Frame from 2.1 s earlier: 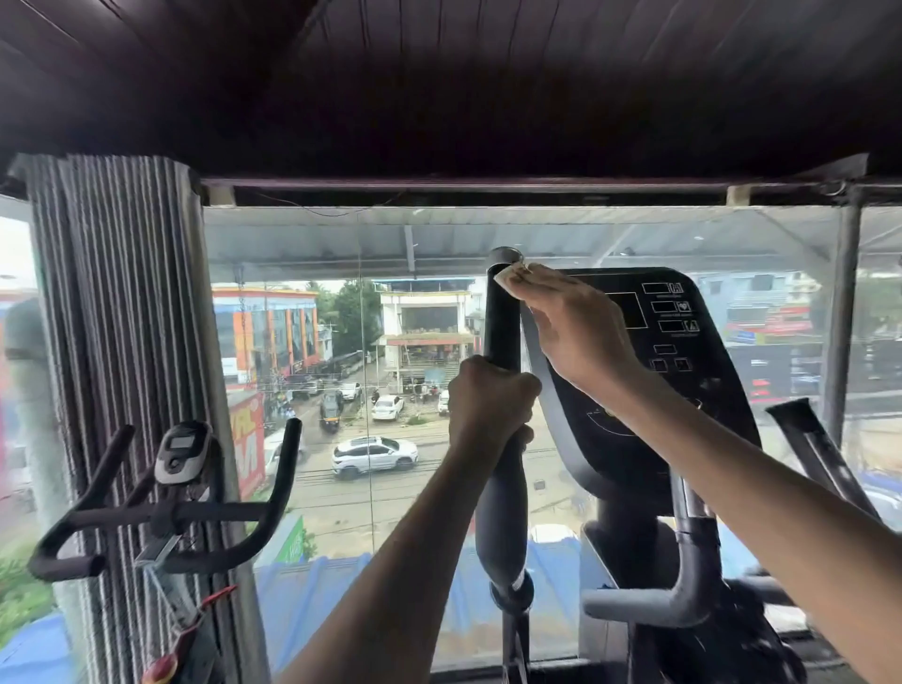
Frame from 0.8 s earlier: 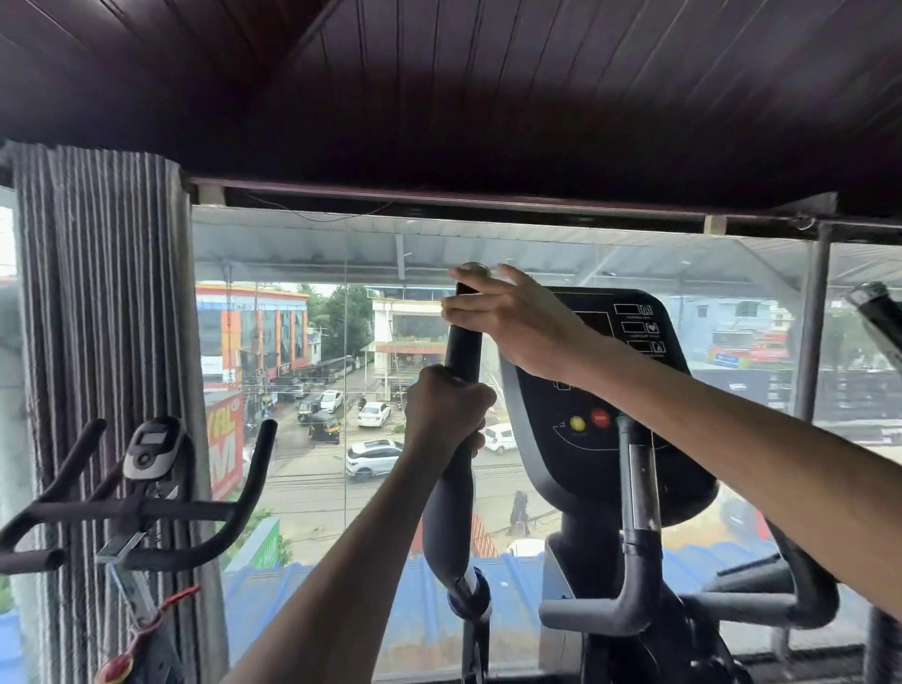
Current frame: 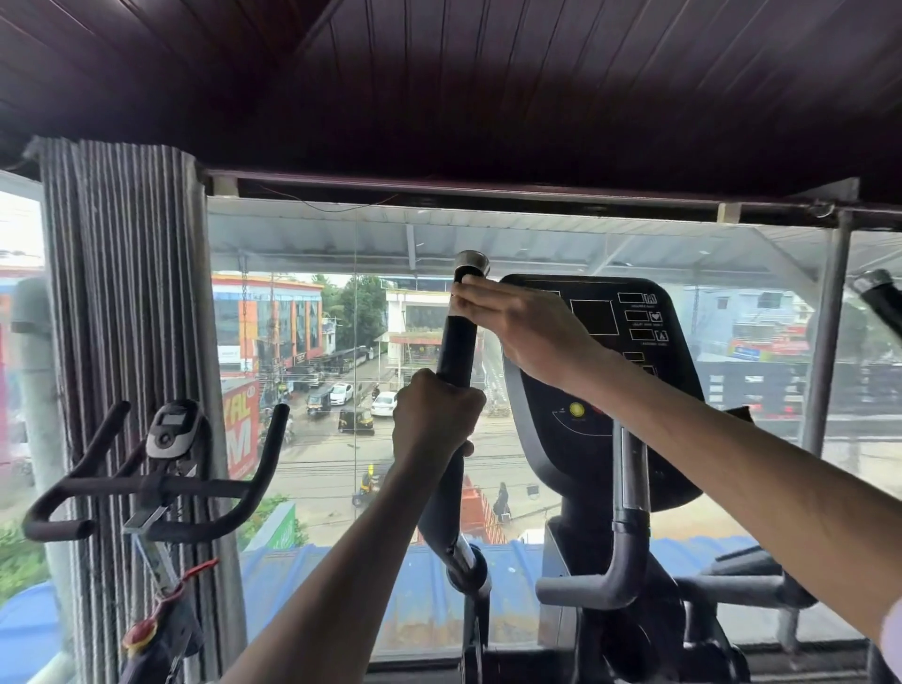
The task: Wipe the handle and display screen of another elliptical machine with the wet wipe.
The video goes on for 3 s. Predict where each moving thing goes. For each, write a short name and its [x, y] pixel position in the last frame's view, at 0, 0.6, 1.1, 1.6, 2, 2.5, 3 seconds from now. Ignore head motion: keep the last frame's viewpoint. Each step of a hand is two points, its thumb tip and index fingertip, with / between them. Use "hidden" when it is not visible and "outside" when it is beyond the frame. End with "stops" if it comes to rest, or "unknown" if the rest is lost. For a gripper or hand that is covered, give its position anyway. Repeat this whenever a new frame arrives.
white wet wipe: [464, 286] [445, 331] [443, 349] [454, 363] [445, 369] [434, 393] [444, 412]
left hand: [466, 400]/[460, 402] [462, 426]/[462, 427] [461, 430]/[459, 431] [474, 448]/[458, 458] [412, 421]/[466, 474] [411, 424]/[463, 476] [400, 424]/[464, 481]
right hand: [506, 328]/[459, 303] [492, 361]/[445, 342] [495, 372]/[445, 357] [511, 388]/[455, 372] [492, 399]/[444, 382] [470, 411]/[435, 402] [498, 424]/[450, 411]

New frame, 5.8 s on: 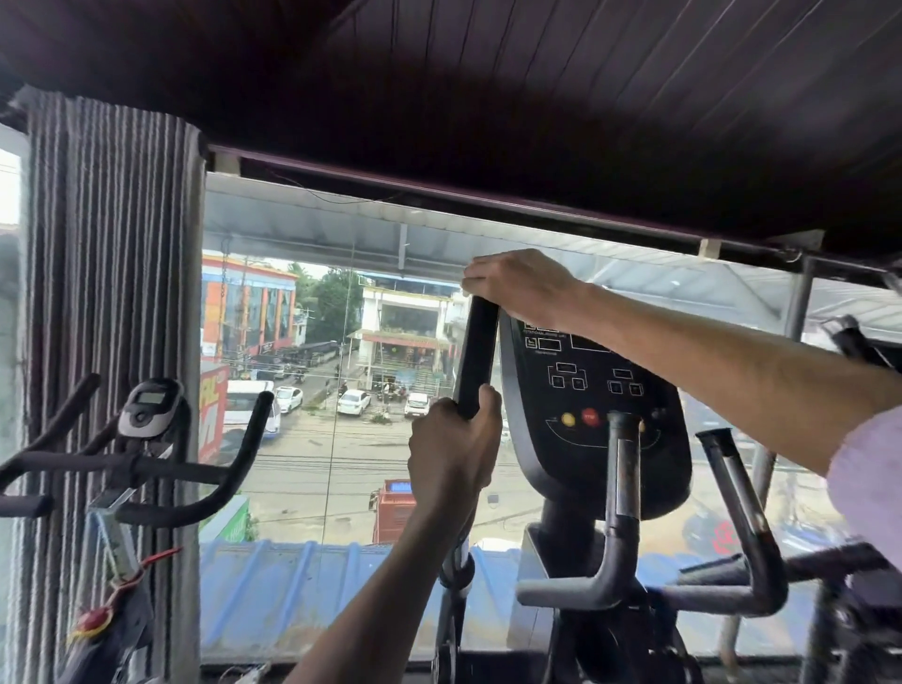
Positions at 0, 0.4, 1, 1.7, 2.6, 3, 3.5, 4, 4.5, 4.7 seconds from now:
white wet wipe: [471, 278] [467, 296] [461, 325] [463, 330] [457, 396] [462, 421] [460, 456] [527, 335] [502, 315] [505, 318]
left hand: [492, 385]/[487, 429] [490, 427]/[478, 433] [482, 438]/[475, 439] [485, 503]/[467, 496] [423, 472]/[473, 500] [392, 452]/[472, 490] [405, 428]/[478, 490] [456, 368]/[477, 418] [470, 359]/[477, 411] [469, 365]/[468, 395]

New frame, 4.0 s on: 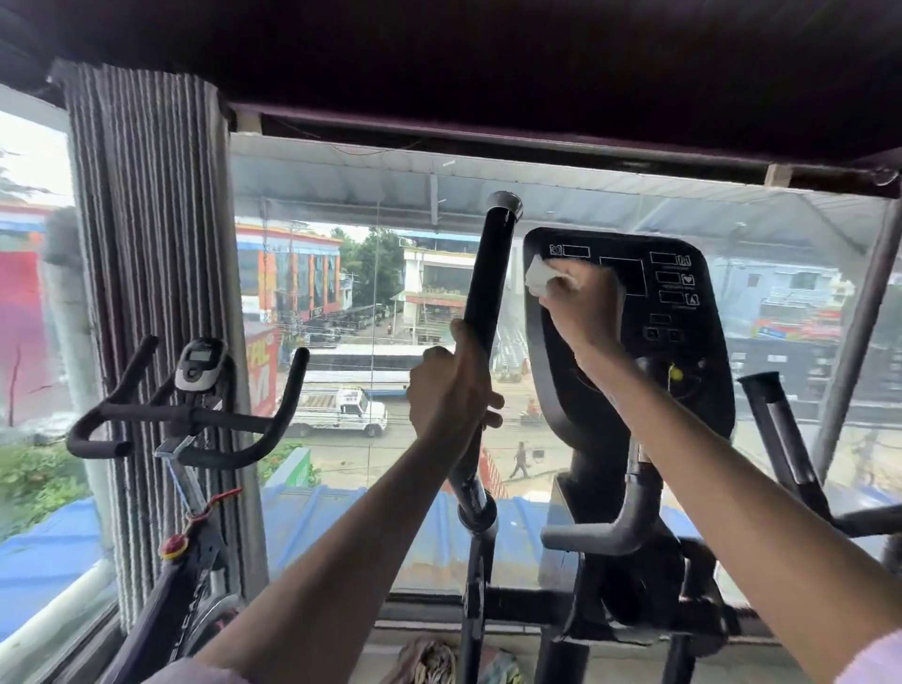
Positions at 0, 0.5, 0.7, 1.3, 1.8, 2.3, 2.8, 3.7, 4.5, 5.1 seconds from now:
white wet wipe: [543, 276] [514, 255] [517, 259] [521, 260] [524, 267] [523, 266] [517, 286] [504, 340] [495, 372] [486, 415]
left hand: [457, 310]/[482, 362] [472, 299]/[484, 356] [471, 307]/[476, 340] [473, 308]/[482, 360] [474, 308]/[484, 356] [474, 309]/[483, 357] [476, 305]/[485, 362] [448, 330]/[428, 321] [442, 326]/[442, 333] [443, 327]/[439, 332]
right hand: [549, 279]/[546, 258] [504, 246]/[505, 249] [503, 268]/[500, 246] [517, 270]/[510, 257] [518, 266]/[504, 255] [527, 274]/[512, 262] [511, 281]/[493, 277] [502, 332]/[487, 346] [497, 364]/[487, 385] [491, 440]/[466, 429]

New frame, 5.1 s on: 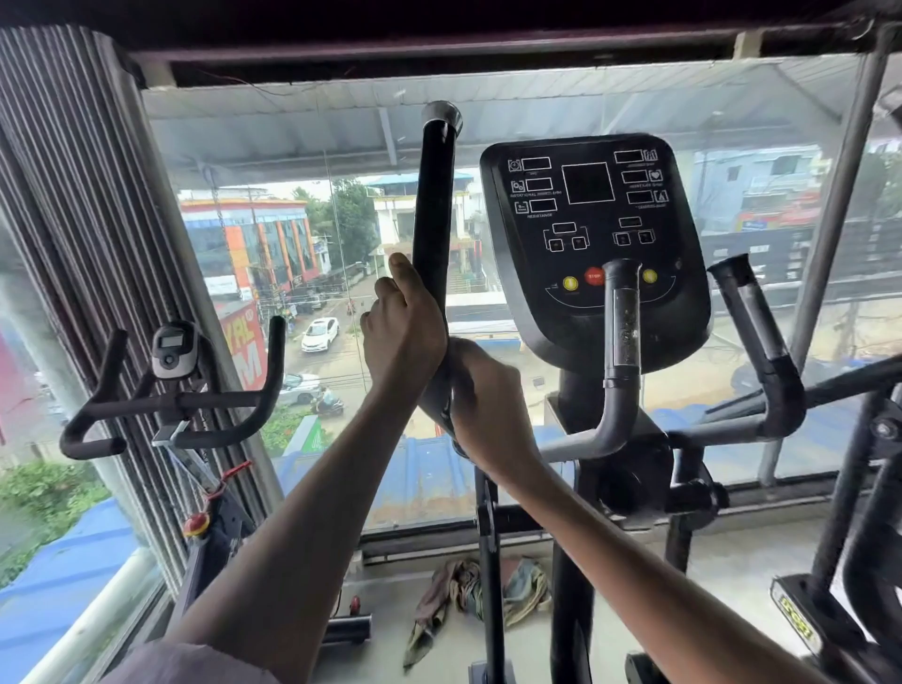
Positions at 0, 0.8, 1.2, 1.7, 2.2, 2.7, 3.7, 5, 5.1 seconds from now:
white wet wipe: [455, 346] [455, 397] [461, 403] [466, 414] [471, 418] [476, 430] stops
left hand: [391, 263]/[394, 270] [387, 283]/[430, 330] [390, 299]/[422, 333] [392, 293]/[431, 338] [400, 295]/[413, 318] [389, 299]/[420, 324] [393, 299]/[413, 322] [388, 306]/[413, 330] [385, 309]/[415, 333]
right hand: [460, 369]/[435, 364] [468, 396]/[441, 381] [476, 410]/[455, 394] [475, 424]/[460, 402] [477, 431]/[462, 416] [480, 454]/[479, 422] [476, 467]/[484, 431] stops

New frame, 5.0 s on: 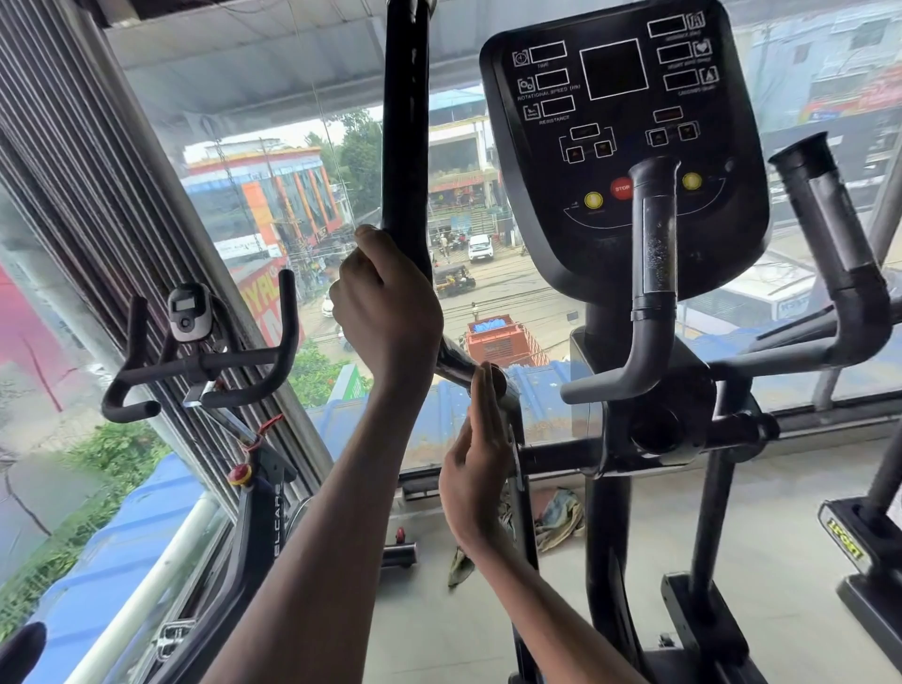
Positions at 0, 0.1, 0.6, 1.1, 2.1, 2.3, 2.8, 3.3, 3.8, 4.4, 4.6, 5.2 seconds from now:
white wet wipe: [485, 372] [487, 373] [483, 373] [475, 362] [466, 359] [457, 346] [488, 375] [506, 423] [423, 416] [460, 382] [460, 380] [461, 371]
left hand: [354, 240]/[392, 267] [353, 245]/[392, 271] [360, 251]/[387, 248] [369, 228]/[387, 244] [366, 217]/[391, 236] [362, 223]/[399, 245] [363, 232]/[402, 280] [408, 390]/[420, 415] [430, 420]/[423, 434] [458, 406]/[459, 368] [454, 412]/[463, 367] [447, 407]/[457, 368]
right hand: [479, 423]/[489, 376] [485, 421]/[493, 374] [483, 424]/[486, 371] [479, 415]/[484, 364] [469, 416]/[478, 361] [467, 403]/[472, 351] [490, 409]/[498, 365] [518, 423]/[512, 407] [474, 363]/[491, 344] [382, 247]/[389, 294] [386, 248]/[395, 292] [393, 251]/[404, 301]

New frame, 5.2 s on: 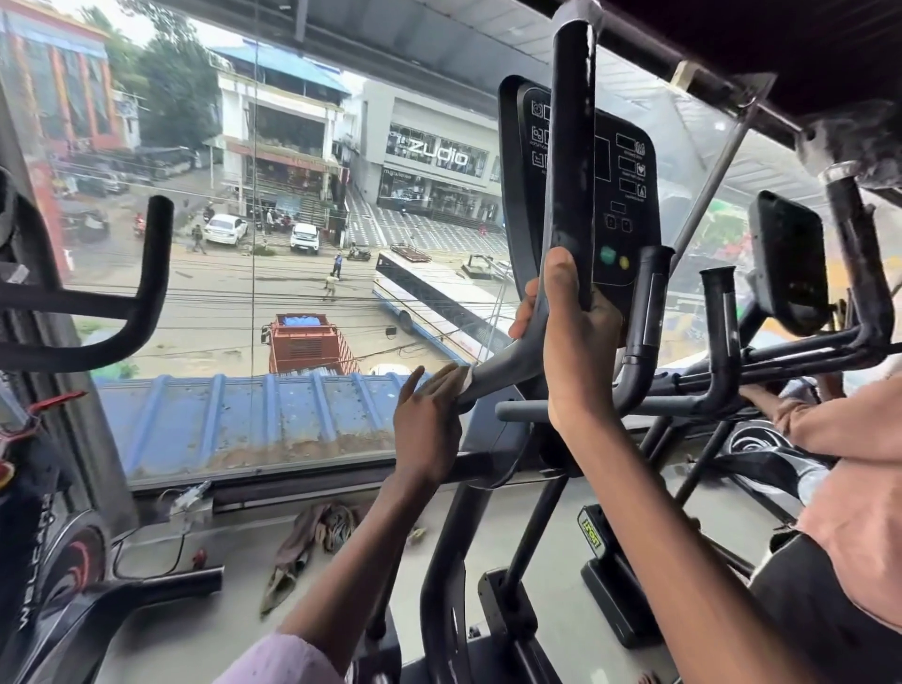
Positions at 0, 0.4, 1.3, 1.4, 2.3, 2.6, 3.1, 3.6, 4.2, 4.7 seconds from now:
white wet wipe: [464, 379] [463, 380] [472, 375] [495, 356] [497, 345] [520, 329] [520, 321] [441, 431] [466, 404] [473, 405]
left hand: [440, 413]/[460, 375] [441, 417]/[461, 376] [451, 416]/[474, 360] [463, 400]/[487, 344] [484, 345]/[492, 357] [517, 326]/[511, 347] [491, 338]/[521, 320] [442, 445]/[460, 435] [442, 409]/[464, 402] [445, 404]/[474, 399]
right hand: [551, 259]/[526, 308] [554, 257]/[528, 300] [554, 257]/[532, 305] [552, 257]/[528, 305] [549, 261]/[533, 273] [550, 263]/[532, 281] [546, 264]/[531, 289] [558, 257]/[534, 298] [556, 271]/[540, 280] [557, 269]/[549, 300]

